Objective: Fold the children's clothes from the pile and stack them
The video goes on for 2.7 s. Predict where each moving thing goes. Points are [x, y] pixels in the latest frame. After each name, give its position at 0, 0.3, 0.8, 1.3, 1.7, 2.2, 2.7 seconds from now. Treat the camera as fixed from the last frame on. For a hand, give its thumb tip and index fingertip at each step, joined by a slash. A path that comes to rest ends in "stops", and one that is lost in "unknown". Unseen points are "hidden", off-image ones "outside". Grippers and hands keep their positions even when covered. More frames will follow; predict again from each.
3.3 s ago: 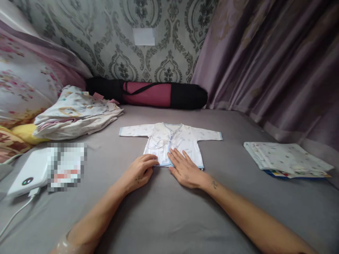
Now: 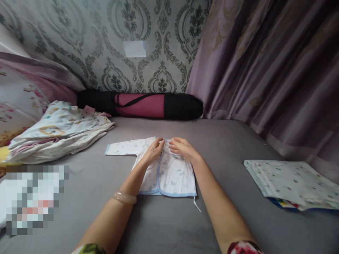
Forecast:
left hand: [164, 141]/[165, 140] [165, 145]/[166, 141] [162, 146]/[165, 143] [159, 149]/[162, 144] [160, 149]/[162, 145] [143, 146]/[144, 143] [131, 145]/[134, 144]
right hand: [174, 138]/[172, 138] [194, 133]/[188, 133] [182, 144]/[181, 139] [176, 147]/[183, 140] [175, 147]/[183, 140] unknown

